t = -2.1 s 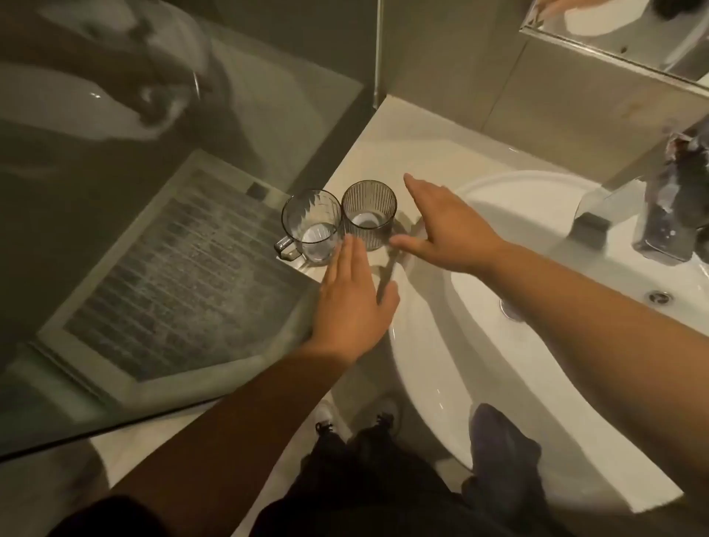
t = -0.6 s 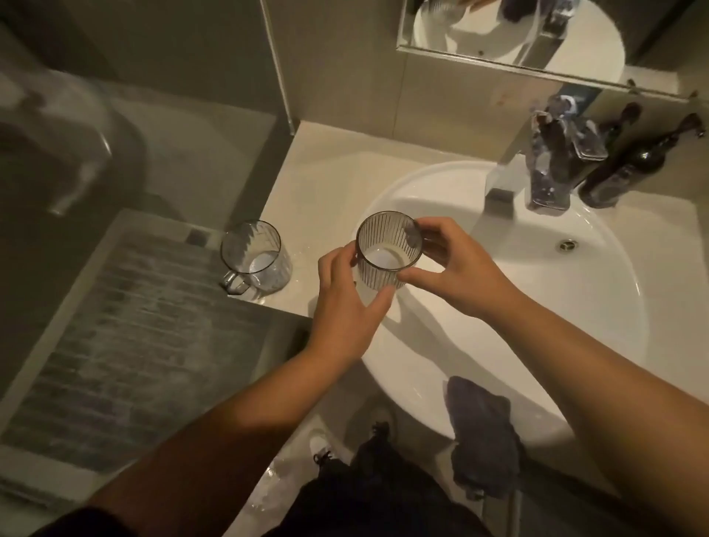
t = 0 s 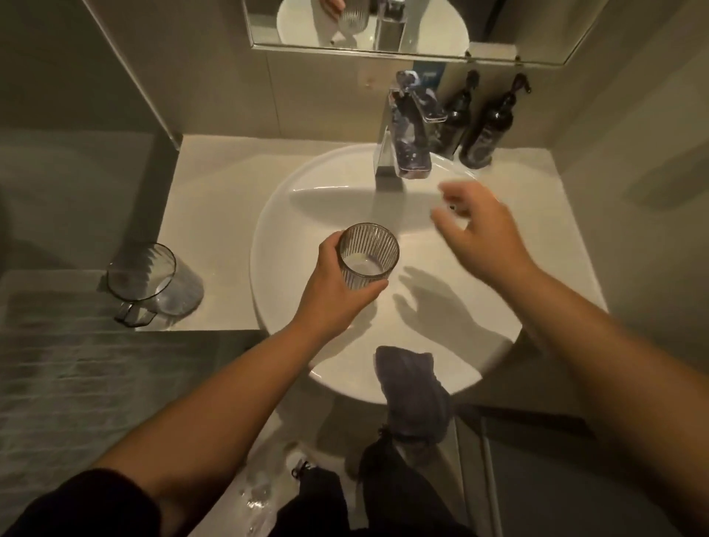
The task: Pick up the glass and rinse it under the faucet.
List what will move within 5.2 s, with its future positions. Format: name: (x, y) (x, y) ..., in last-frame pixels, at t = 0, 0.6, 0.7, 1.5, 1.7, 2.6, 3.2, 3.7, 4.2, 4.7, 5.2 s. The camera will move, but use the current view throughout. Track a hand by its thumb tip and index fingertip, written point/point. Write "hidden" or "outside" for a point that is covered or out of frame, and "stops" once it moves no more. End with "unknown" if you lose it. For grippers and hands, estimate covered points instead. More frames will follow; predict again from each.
ribbed glass tumbler: (367, 255) (407, 216) (408, 217) (412, 228) (404, 225) (396, 229) (400, 239) (409, 247) (397, 266) (385, 255) (379, 253)
chrome faucet lever: (427, 103) (403, 80) (399, 79) (404, 81) (403, 81) (419, 79) (419, 79) (419, 79) (424, 77) (423, 100) (423, 100)
left hand: (387, 282)/(346, 233) (423, 239)/(380, 200) (425, 240)/(382, 200) (426, 252)/(389, 208) (421, 249)/(385, 209) (386, 207)/(396, 209) (386, 207)/(408, 228) (387, 223)/(412, 257) (387, 239)/(404, 267) (369, 231)/(388, 251) (400, 284)/(356, 226)
right hand: (432, 212)/(437, 189) (418, 117)/(406, 96) (414, 100)/(404, 93) (409, 82)/(399, 81) (410, 77)/(399, 79) (412, 221)/(403, 214) (404, 216)/(407, 224) (408, 206)/(408, 245) (439, 87)/(428, 28) (455, 145)/(464, 101) (394, 274)/(380, 234)

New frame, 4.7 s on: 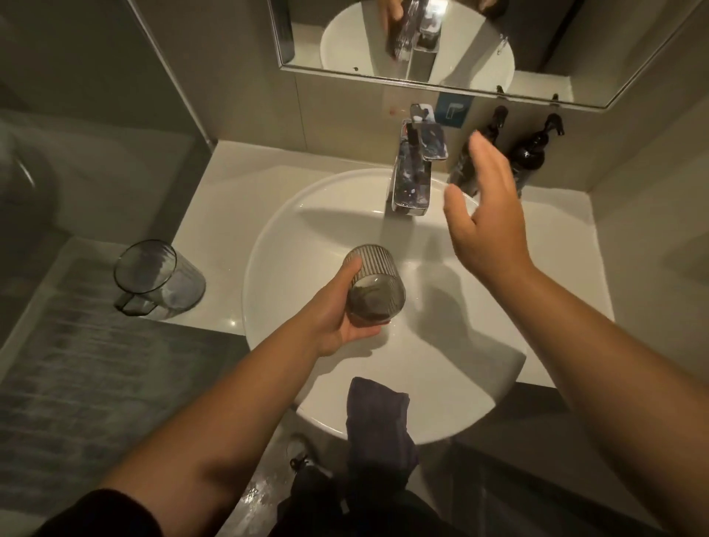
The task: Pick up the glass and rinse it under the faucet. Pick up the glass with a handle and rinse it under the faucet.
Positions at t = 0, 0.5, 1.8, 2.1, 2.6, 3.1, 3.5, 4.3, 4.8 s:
ribbed glass tumbler: (374, 286) (360, 285) (234, 205) (237, 206) (236, 212) stops
glass mug with handle: (160, 277) (160, 277) (160, 277) (160, 277) (160, 277) (160, 277) (151, 276) (332, 211) (379, 235)
chrome faucet lever: (430, 137) (430, 137) (430, 137) (430, 137) (430, 137) (430, 137) (430, 137) (430, 137) (417, 121)
left hand: (361, 260)/(380, 281) (374, 321)/(345, 254) (236, 225)/(214, 208) (237, 229)/(206, 199) (217, 248)/(203, 222) (144, 312)/(128, 302) (114, 285)/(127, 306) (306, 217)/(300, 243) (353, 242)/(343, 264)
right hand: (452, 187)/(470, 143) (372, 310)/(368, 265) (248, 222)/(251, 194) (256, 223)/(262, 202) (257, 238)/(261, 218) (198, 303)/(205, 277) (198, 300)/(218, 291) (420, 181)/(424, 149) (428, 161)/(414, 123)

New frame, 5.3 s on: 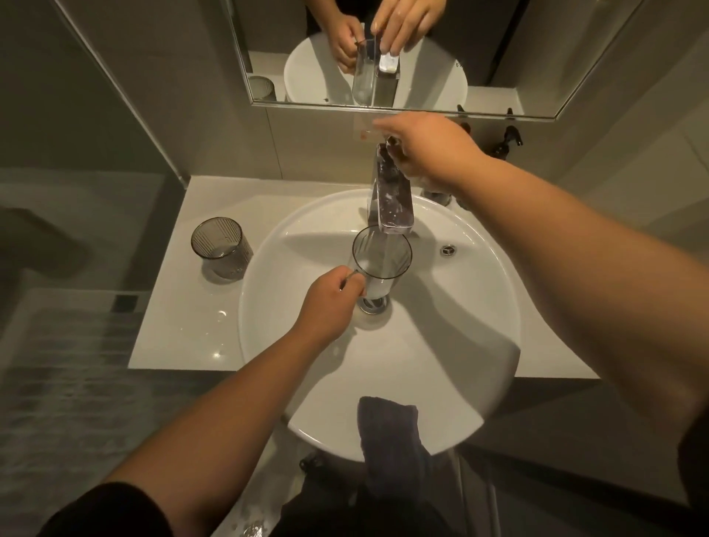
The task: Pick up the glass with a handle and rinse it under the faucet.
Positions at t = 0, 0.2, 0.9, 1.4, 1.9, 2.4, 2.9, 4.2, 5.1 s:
glass mug with handle: (380, 261) (382, 265) (378, 265) (393, 279) (388, 276) (385, 282) (379, 295) (289, 282) (187, 318)
chrome faucet lever: (393, 137) (406, 154) stops
left hand: (359, 275)/(360, 295) (361, 278)/(363, 298) (355, 264)/(358, 279) (350, 258)/(355, 266) (366, 260)/(350, 241) (370, 254)/(384, 267) (380, 265)/(400, 284) (325, 315)/(245, 243) (206, 348)/(156, 316)
right hand: (398, 154)/(371, 122) (431, 187)/(435, 158) (376, 289)/(392, 255) (391, 282)/(387, 269) (377, 267)/(392, 262) (379, 271)/(395, 250) (401, 255)/(396, 272) (297, 320)/(300, 250) (195, 346)/(180, 289)

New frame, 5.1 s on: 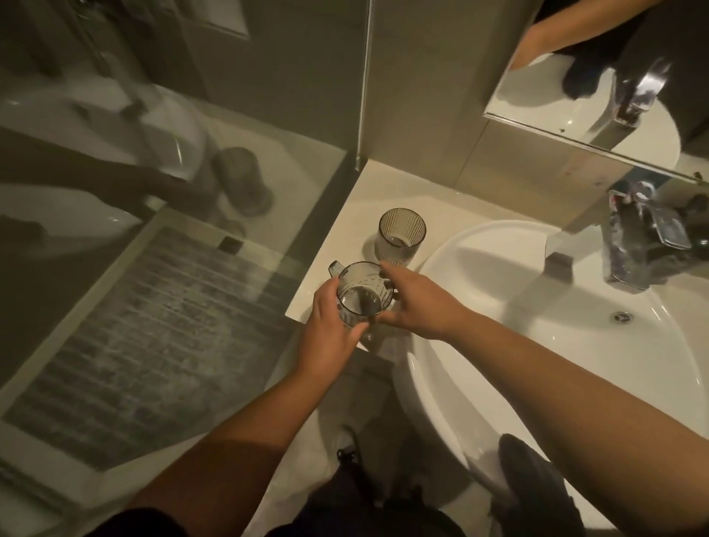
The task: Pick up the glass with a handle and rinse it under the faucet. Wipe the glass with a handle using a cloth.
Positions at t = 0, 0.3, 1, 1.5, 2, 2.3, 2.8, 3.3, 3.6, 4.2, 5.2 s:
glass mug with handle: (363, 292) (363, 292) (363, 297) (363, 297) (363, 297) (363, 297) (367, 297) (367, 332) (422, 309) (524, 308) (609, 342)
dark cloth: (536, 485) (536, 485) (536, 485) (520, 468) (545, 500) (479, 393) (368, 308) (374, 336) (413, 333) (559, 359) (683, 415)
left hand: (368, 325)/(334, 280) (368, 327)/(329, 278) (467, 426)/(439, 411) (465, 426)/(435, 416) (400, 405)/(392, 370) (324, 301)/(320, 254) (345, 288)/(349, 267) (364, 303)/(352, 315) (409, 303)/(397, 316) (495, 253)/(513, 266) (588, 254)/(608, 240)
right hand: (370, 322)/(369, 265) (373, 319)/(376, 259) (551, 498)/(548, 460) (523, 531)/(523, 474) (557, 515)/(536, 483) (498, 405)/(480, 385) (368, 324)/(366, 301) (378, 339)/(370, 338) (415, 349)/(401, 322) (556, 396)/(522, 345) (652, 434)/(644, 361)

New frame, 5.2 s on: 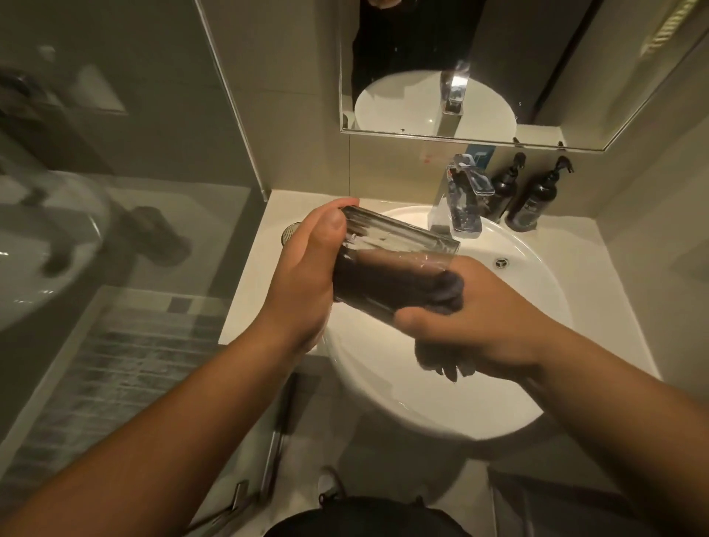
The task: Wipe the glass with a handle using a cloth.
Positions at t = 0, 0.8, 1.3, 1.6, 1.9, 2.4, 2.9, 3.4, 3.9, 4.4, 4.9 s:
glass mug with handle: (390, 266) (397, 293) (409, 277) (407, 289) (411, 301) (410, 302) (407, 311) (393, 351) (400, 340) (386, 373) (392, 359)
dark cloth: (401, 290) (403, 324) (406, 305) (396, 304) (429, 330) (391, 291) (430, 335) (366, 337) (405, 355) (411, 393) (421, 366)
left hand: (338, 208)/(365, 197) (345, 233)/(375, 232) (333, 223)/(395, 236) (364, 232)/(398, 255) (366, 248)/(386, 226) (382, 232)/(404, 237) (384, 273)/(387, 233) (420, 261)/(420, 323) (402, 284)/(411, 308) (418, 323)/(437, 334) (441, 328)/(438, 324)
right hand: (397, 311)/(363, 263) (396, 345)/(359, 308) (437, 347)/(384, 323) (431, 361)/(357, 321) (434, 366)/(376, 313) (440, 380)/(414, 379) (438, 373)/(388, 325) (434, 401)/(404, 378) (458, 399)/(383, 364) (438, 396)/(445, 393) (447, 376)/(427, 365)

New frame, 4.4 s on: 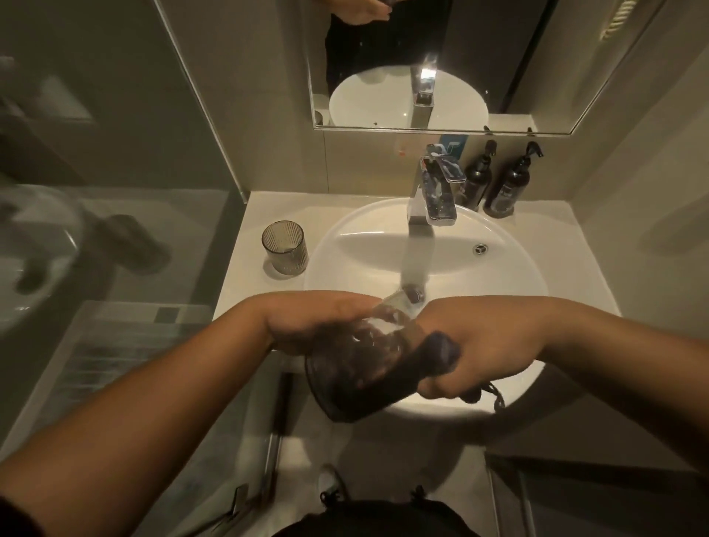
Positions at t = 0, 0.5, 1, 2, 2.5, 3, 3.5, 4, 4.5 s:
glass mug with handle: (366, 360) (373, 347) (372, 279) (368, 257) (381, 239) (378, 240) (379, 223) (411, 219) (384, 219)
dark cloth: (390, 376) (399, 350) (412, 251) (412, 279) (431, 240) (411, 257) (420, 256) (470, 208) (412, 259)
left hand: (392, 307)/(414, 319) (415, 311)/(417, 310) (338, 227)/(397, 238) (334, 206)/(399, 225) (339, 194)/(382, 215) (369, 210)/(410, 209) (360, 199)/(409, 204) (361, 176)/(357, 170) (361, 169)/(422, 196)
right hand: (416, 377)/(422, 373) (424, 358)/(405, 348) (401, 283)/(385, 238) (374, 311)/(402, 215) (390, 274)/(440, 185) (372, 306)/(410, 209) (392, 291)/(422, 202) (432, 229)/(483, 150) (378, 305)/(412, 214)

